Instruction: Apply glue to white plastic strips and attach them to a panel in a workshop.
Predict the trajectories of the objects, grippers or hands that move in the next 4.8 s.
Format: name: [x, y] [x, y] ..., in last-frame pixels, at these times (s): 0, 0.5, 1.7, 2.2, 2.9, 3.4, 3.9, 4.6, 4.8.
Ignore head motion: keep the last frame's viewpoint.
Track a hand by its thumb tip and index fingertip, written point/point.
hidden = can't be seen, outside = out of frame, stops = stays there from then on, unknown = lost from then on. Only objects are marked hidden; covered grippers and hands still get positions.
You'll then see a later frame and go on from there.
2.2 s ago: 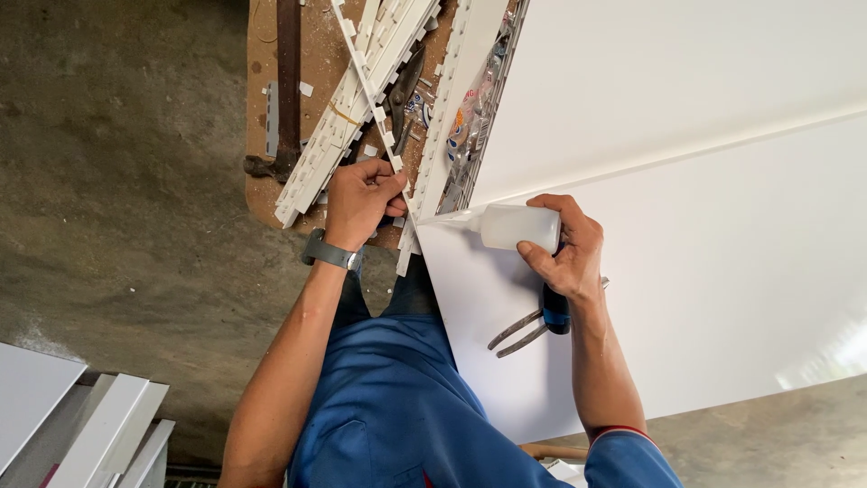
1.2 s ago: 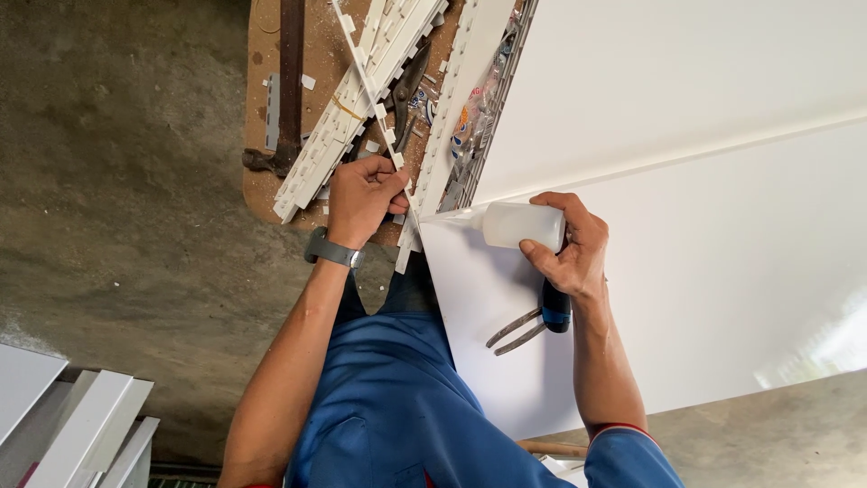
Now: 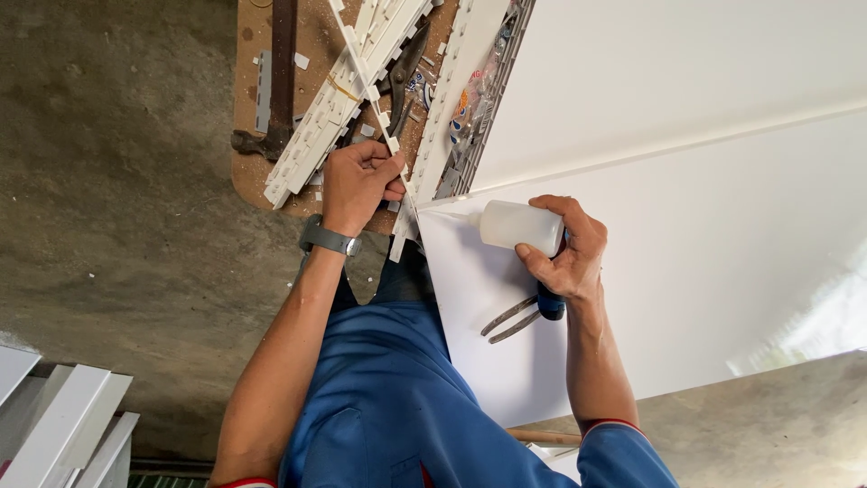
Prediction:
translucent glue bottle: [519, 225] [522, 224] hidden hidden outside stops
thin notched white plastic strip: [371, 92] [395, 82] [415, 139] [397, 116] [418, 60] [416, 82] [422, 87] [437, 105] [442, 103]
left hand: [400, 154]/[402, 160] [407, 155]/[407, 152] [442, 204]/[418, 187] [432, 187]/[405, 169] [413, 169]/[425, 156] [448, 188]/[443, 160] [498, 198]/[435, 154] [490, 193]/[443, 156] [492, 191]/[452, 162]

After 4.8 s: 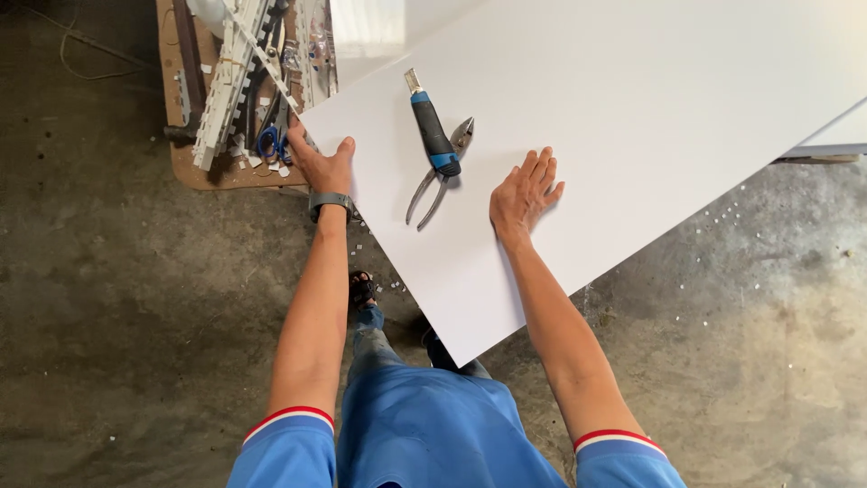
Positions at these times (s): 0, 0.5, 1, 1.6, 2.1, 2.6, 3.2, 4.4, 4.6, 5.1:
thin notched white plastic strip: [266, 61] [277, 87] [263, 65] [246, 39] [247, 21] [251, 22] [259, 55] [264, 62] [262, 63] [257, 61]
large white panel: [576, 125] [576, 125] [576, 125] [500, 157] [548, 125] [549, 131] [564, 138] [556, 129] [564, 125] [583, 145]
left hand: [349, 141]/[305, 119] [345, 140]/[290, 112] [325, 138]/[268, 110] [339, 123]/[282, 92] [349, 120]/[307, 92] [330, 109]/[320, 82] [309, 129]/[327, 122] [321, 140]/[328, 132] [315, 136]/[333, 130] [327, 138]/[310, 132]
right hand: [513, 172]/[530, 153] [510, 174]/[527, 154] [510, 225]/[525, 199] [477, 339]/[457, 325] [470, 323]/[503, 309] [476, 321]/[507, 309] [509, 337]/[527, 322] [461, 248]/[520, 224] [461, 248]/[524, 222] [458, 248]/[527, 207]

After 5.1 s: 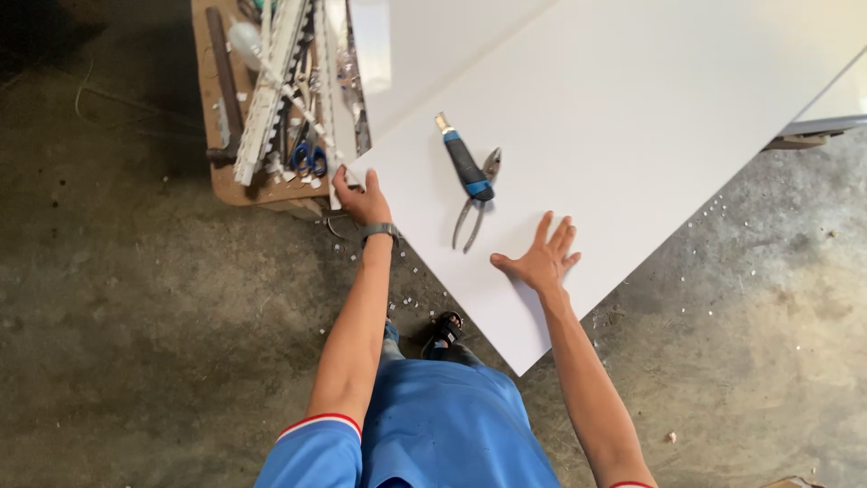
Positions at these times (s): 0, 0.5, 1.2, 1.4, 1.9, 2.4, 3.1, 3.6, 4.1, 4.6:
thin notched white plastic strip: [297, 103] [297, 97] [298, 101] [294, 98] [296, 96] [290, 92] [284, 91] [292, 96] [293, 99] [300, 102]
large white panel: [603, 146] [604, 124] stops
left hand: [360, 166]/[344, 163] [363, 168]/[339, 157] [362, 165]/[335, 154] [360, 163]/[334, 153] [362, 161]/[336, 149] [362, 159]/[337, 148] [362, 157]/[332, 144] [360, 158]/[331, 143] [376, 173]/[330, 150] [380, 178]/[344, 156]
right hand: [492, 257]/[554, 211] [489, 255]/[547, 208] [492, 252]/[550, 207] [492, 251]/[550, 205] [492, 249]/[549, 204] [490, 245]/[546, 199] stops

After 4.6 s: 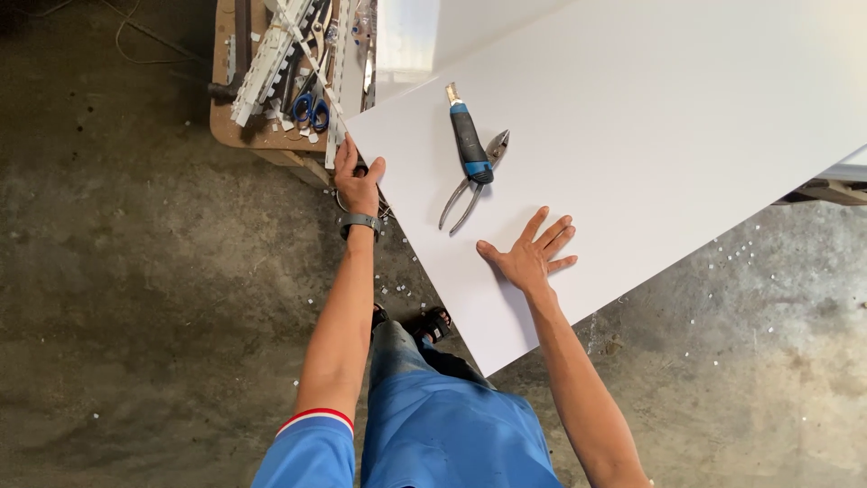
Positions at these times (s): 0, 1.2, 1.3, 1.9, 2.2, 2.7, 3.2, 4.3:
blue and black utility knife: [469, 140] [469, 140] [469, 140] [469, 140] [469, 140] [469, 140] [470, 121] [566, 69]
long flat white hollow plastic slat: hidden hidden hidden [367, 47] [367, 47] [367, 47] [347, 85] [308, 186]
left hand: [383, 160]/[352, 131] [359, 131]/[344, 119] [359, 128]/[352, 133] [313, 273]/[324, 278] [293, 215]/[296, 209] [367, 152]/[347, 119] [341, 196]/[323, 179] [276, 301]/[279, 296]
right hand: [477, 247]/[547, 213] [482, 245]/[549, 214] [484, 244]/[551, 213] [487, 247]/[554, 211] [581, 240]/[627, 227] [504, 197]/[529, 167] [457, 141]/[485, 102] [549, 78]/[561, 57]

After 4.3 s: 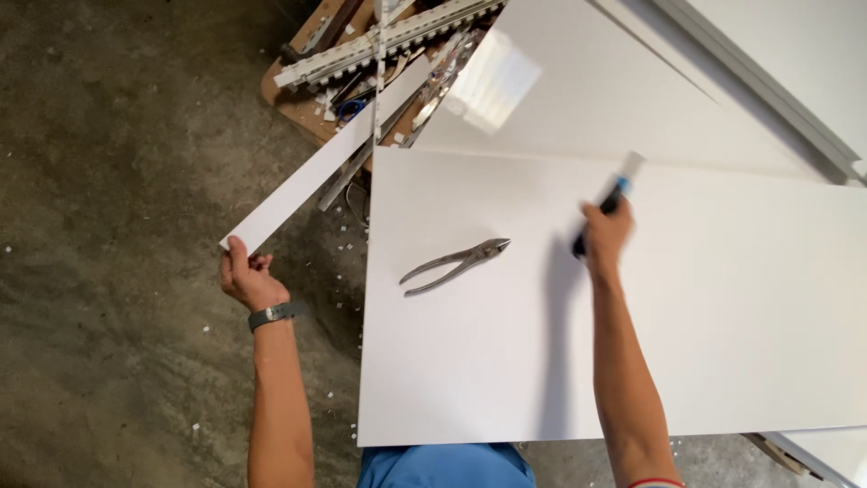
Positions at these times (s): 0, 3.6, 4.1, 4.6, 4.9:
blue and black utility knife: [607, 207] hidden [565, 266] stops
long flat white hollow plastic slat: [325, 163] hidden hidden [189, 23] [243, 77]
right hand: [588, 206]/[609, 195] outside outside [223, 121]/[238, 46] [230, 122]/[233, 84]

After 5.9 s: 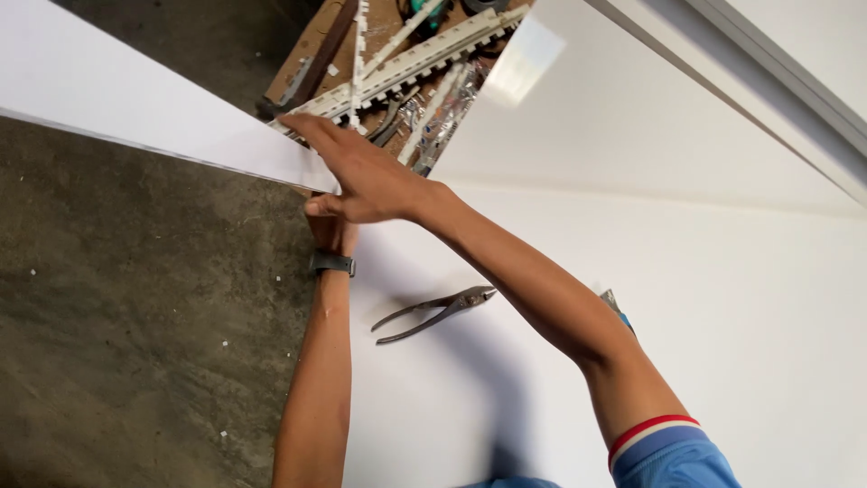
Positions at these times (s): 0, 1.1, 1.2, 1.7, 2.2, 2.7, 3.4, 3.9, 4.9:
blue and black utility knife: [619, 316] [583, 295] [553, 280] [532, 253] [426, 171] [414, 171] [415, 151] [416, 137] [380, 174]
long flat white hollow plastic slat: [142, 102] [200, 87] [212, 83] [232, 166] [313, 257] [312, 226] [308, 218] [305, 219] [301, 214]
left hand: [352, 183]/[340, 187] [323, 158]/[324, 156] [335, 165]/[328, 139] [286, 272]/[274, 232] [316, 290]/[306, 262] [313, 225]/[307, 215] [314, 213]/[309, 230] stops
right hand: [307, 210]/[294, 120] [585, 287]/[566, 280] [566, 265]/[534, 266] [544, 241]/[505, 237] [433, 193]/[424, 154] [404, 160]/[381, 134] [406, 156]/[381, 128] [397, 145]/[384, 133] [363, 161]/[339, 166]

